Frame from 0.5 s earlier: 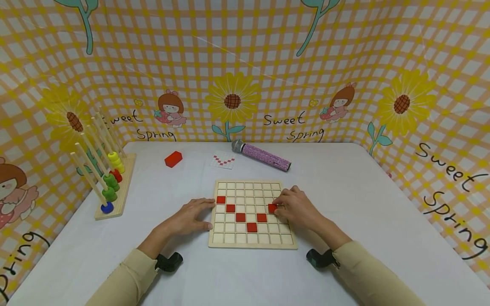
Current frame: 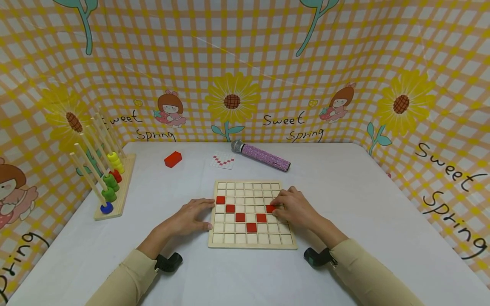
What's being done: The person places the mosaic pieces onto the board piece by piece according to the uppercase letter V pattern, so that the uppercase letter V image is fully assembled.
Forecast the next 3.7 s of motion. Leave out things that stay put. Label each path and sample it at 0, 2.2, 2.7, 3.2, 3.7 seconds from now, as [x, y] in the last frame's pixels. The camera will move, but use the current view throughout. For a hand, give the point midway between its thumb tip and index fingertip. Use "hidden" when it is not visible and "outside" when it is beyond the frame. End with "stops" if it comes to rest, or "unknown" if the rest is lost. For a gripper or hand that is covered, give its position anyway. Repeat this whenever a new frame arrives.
red square mosaic tile: hidden [292, 201] [293, 201] [289, 200] [281, 199]
right hand: [284, 208] [305, 200] [307, 200] [303, 199] [295, 198]

